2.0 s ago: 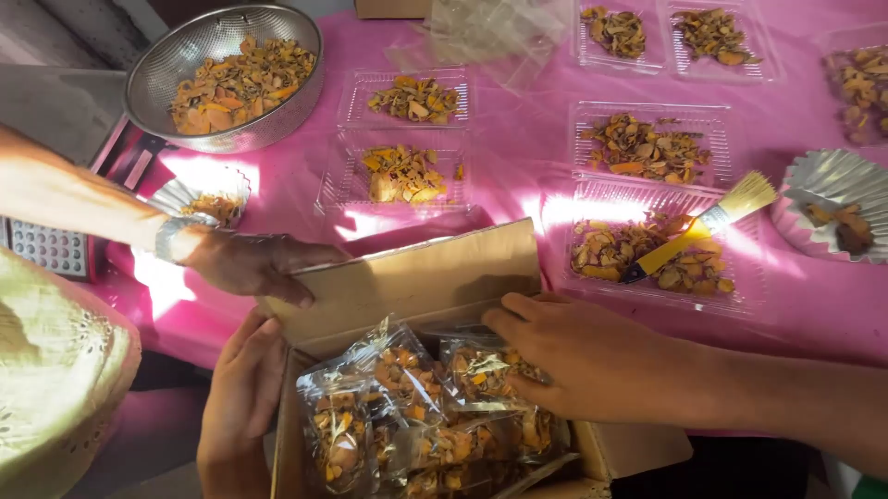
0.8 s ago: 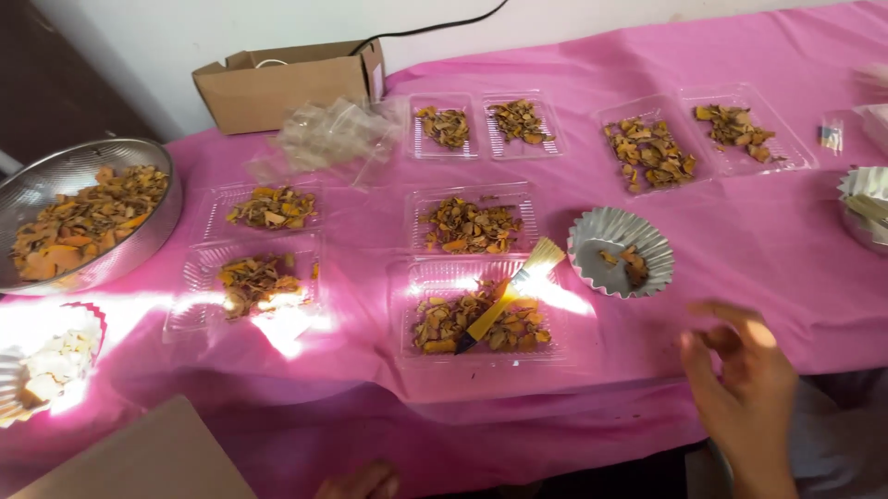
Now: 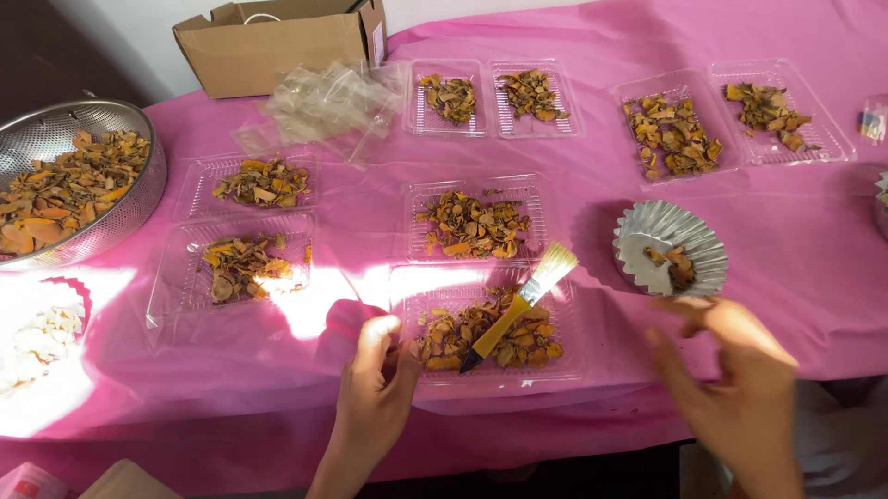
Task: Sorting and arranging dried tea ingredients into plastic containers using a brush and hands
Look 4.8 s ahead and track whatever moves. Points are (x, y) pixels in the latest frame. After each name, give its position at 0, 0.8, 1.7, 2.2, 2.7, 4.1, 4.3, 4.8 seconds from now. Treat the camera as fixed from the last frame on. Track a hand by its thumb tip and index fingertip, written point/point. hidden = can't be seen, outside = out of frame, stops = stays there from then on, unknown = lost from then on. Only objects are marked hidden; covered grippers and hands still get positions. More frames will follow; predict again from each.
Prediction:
yellow-handled brush: (516, 309) (543, 328) (517, 340) (697, 305) (618, 337) (519, 327) (519, 320) (578, 305)
fluted metal tin: (670, 251) (670, 251) (670, 251) (669, 244) (509, 322) (669, 266) stops
left hand: (413, 346)/(406, 330) (419, 343)/(410, 343) (430, 349)/(402, 314) (416, 348)/(410, 324) (421, 347)/(417, 330) (425, 346)/(421, 328) (427, 344)/(422, 326) (487, 335)/(491, 342)
right hand: (658, 333)/(683, 358) (565, 338)/(546, 338) (529, 355)/(536, 328) (670, 295)/(677, 290) (557, 352)/(586, 373) (534, 340)/(508, 314) (520, 329)/(519, 309) (521, 326)/(533, 323)

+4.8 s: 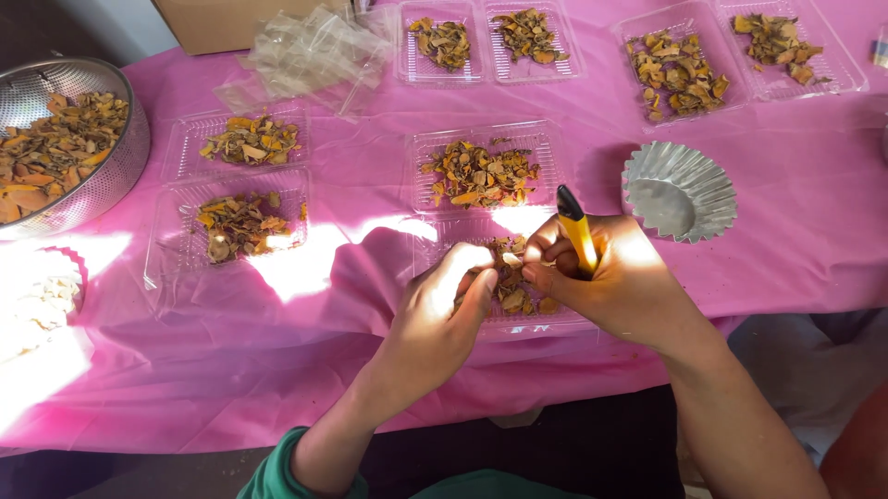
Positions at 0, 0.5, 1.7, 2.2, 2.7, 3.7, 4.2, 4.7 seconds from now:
yellow-handled brush: (581, 243) (630, 226) (544, 279) (570, 259) (639, 285) (604, 255) (724, 203) (668, 252)
thin dark dried tea piece: (512, 259) (499, 262) (490, 255) (508, 256) (492, 250) (586, 209) (639, 186) (639, 186)
left hand: (489, 274)/(493, 283) (490, 261)/(498, 271) (490, 257)/(498, 275) (501, 265)/(508, 257) (492, 259)/(480, 276) (497, 279)/(506, 249) (429, 307)/(453, 300) (420, 309)/(455, 302)
right hand: (524, 266)/(535, 263) (587, 223)/(565, 221) (506, 276)/(507, 258) (520, 256)/(514, 262) (614, 261)/(625, 224) (570, 239)/(553, 245) (697, 180)/(676, 176) (642, 242)/(624, 241)

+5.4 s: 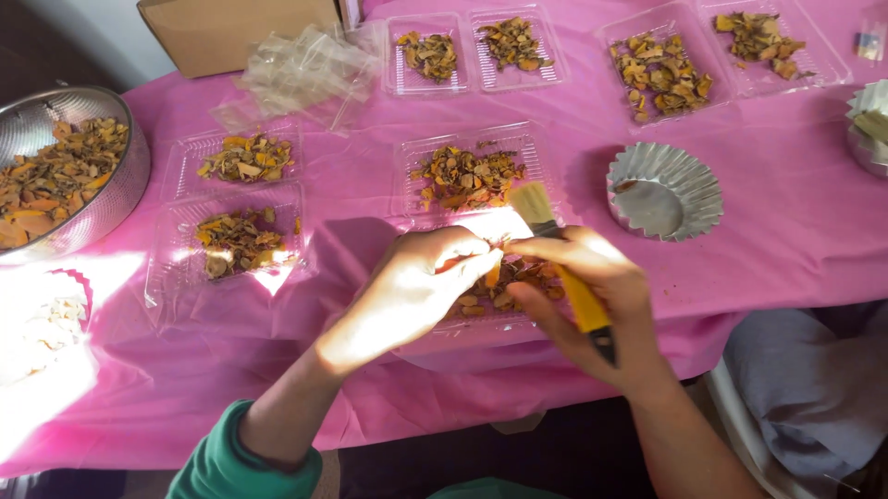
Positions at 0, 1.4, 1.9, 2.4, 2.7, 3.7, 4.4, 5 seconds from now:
yellow-handled brush: (566, 274) (615, 317) (549, 249) (549, 250) (639, 264) (600, 242) (582, 207) (601, 234)
orange dried tea slice: (494, 270) (493, 246) (494, 244) (502, 246) (505, 236) hidden (648, 198) (648, 198)
left hand: (488, 258)/(471, 281) (479, 248)/(484, 248) (484, 247)/(498, 251) (496, 262)/(502, 258) (496, 254)/(492, 266) (502, 263)/(515, 255) (449, 278)/(459, 284) (496, 267)/(480, 291)
right hand: (511, 287)/(514, 253) (587, 295)/(579, 281) (529, 252)/(509, 245) (518, 258)/(511, 247) (613, 249)/(608, 223) (564, 240)/(556, 245) (544, 248)/(539, 233) (537, 255)/(536, 253)

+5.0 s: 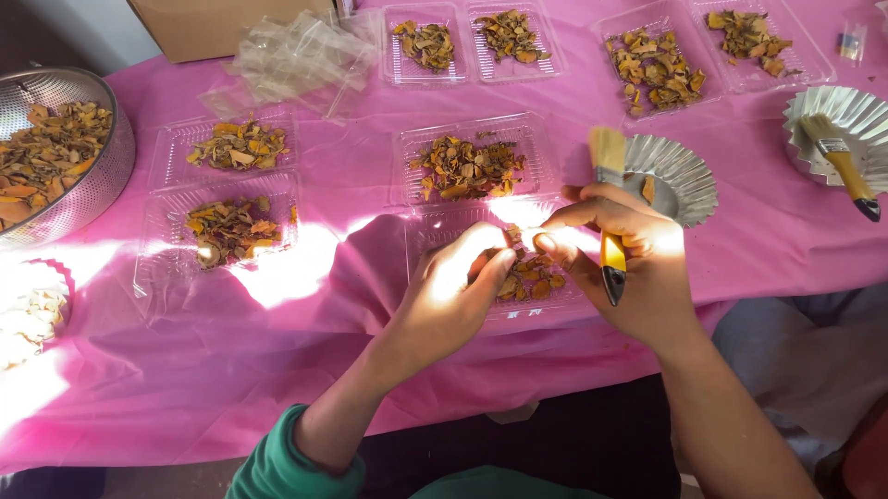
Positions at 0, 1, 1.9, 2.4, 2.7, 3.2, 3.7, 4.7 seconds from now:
yellow-handled brush: (610, 219) (628, 283) (617, 304) (569, 242) (584, 231) (656, 273) (601, 336) (730, 177)
small brown dried tea piece: (524, 241) (489, 237) (492, 240) (510, 258) (526, 257) (500, 240) (501, 237) (665, 187)
left hand: (504, 253)/(488, 277) (481, 252)/(464, 267) (486, 239)/(487, 268) (489, 254)/(498, 271) (514, 266)/(509, 278) (484, 260)/(483, 267) (490, 253)/(493, 263) (433, 253)/(436, 240)
right hand: (546, 240)/(545, 239) (665, 316)/(612, 248) (610, 301)/(568, 280) (540, 262)/(532, 258) (554, 251)/(543, 254) (650, 272)/(650, 235) (577, 324)/(562, 307) (669, 185)/(677, 186)

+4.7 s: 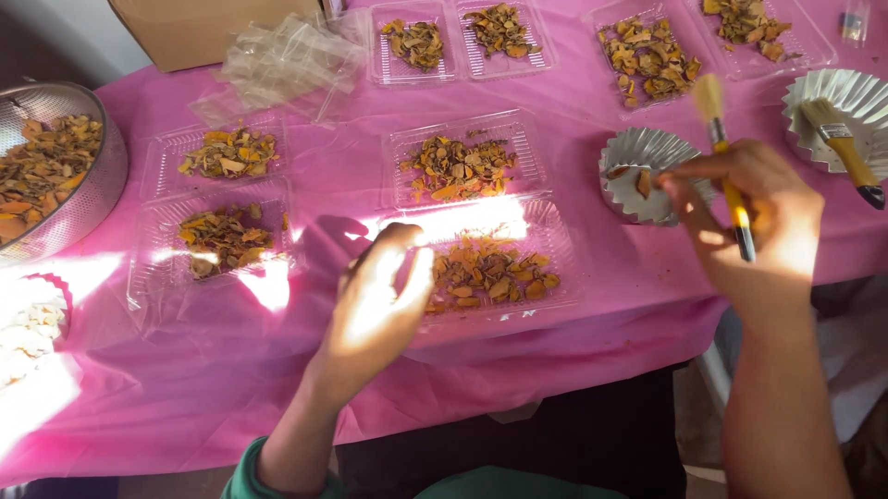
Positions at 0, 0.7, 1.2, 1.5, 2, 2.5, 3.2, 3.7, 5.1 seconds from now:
yellow-handled brush: (726, 169) (543, 230) (561, 223) (559, 222) (591, 320) (604, 313) (549, 246) (598, 330) (676, 183)
small tan dried tea piece: hidden hidden (507, 252) (506, 248) (491, 238) (486, 237) (502, 250) (488, 248) hidden
left hand: (423, 255)/(427, 242) (397, 268)/(400, 245) (476, 265)/(480, 286) (499, 258)/(497, 277) (483, 252)/(475, 273) (472, 256)/(462, 269) (497, 258)/(503, 270) (491, 256)/(484, 278) (398, 261)/(403, 241)
right hand: (663, 178)/(671, 179) (546, 277)/(512, 258) (520, 255)/(523, 248) (516, 254)/(519, 247) (568, 313)/(556, 283) (597, 298)/(578, 276) (519, 263)/(515, 256) (578, 315)/(557, 291) (655, 195)/(608, 160)

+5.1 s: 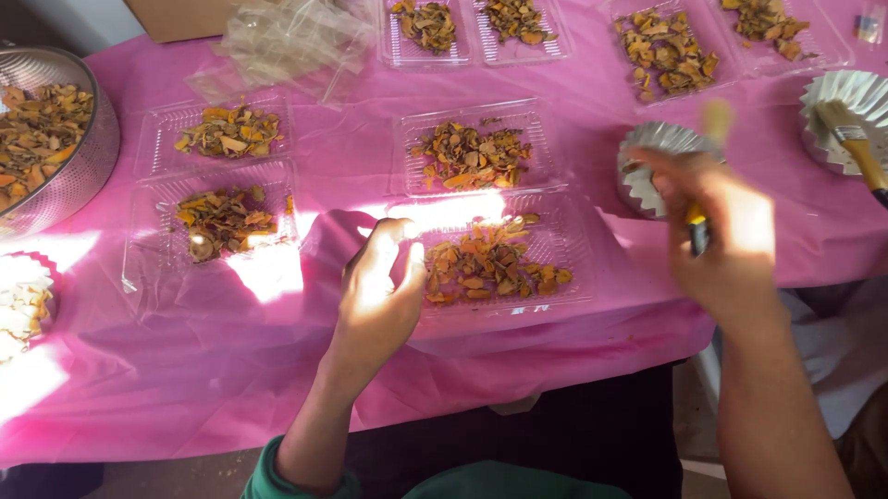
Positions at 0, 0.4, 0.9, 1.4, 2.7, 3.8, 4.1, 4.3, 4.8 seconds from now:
yellow-handled brush: (705, 180) (550, 221) (556, 227) (569, 220) (651, 285) (575, 244) (586, 244) (592, 244) (665, 287)
small brown dried tea piece: hidden hidden hidden hidden (510, 243) (519, 250) (534, 245) (543, 261) (514, 245)
left hand: (413, 251)/(418, 230) (415, 251)/(423, 237) (437, 261)/(444, 271) (464, 260)/(472, 274) (508, 261)/(491, 273) (505, 265)/(514, 276) (515, 264)/(526, 267) (534, 276)/(545, 280) (496, 264)/(497, 269)
right hand: (680, 192)/(635, 154) (575, 290)/(501, 262) (564, 294)/(511, 270) (522, 274)/(525, 262) (700, 304)/(627, 261) (546, 272)/(532, 259) (554, 263)/(548, 265) (557, 265)/(551, 261) (678, 290)/(672, 259)

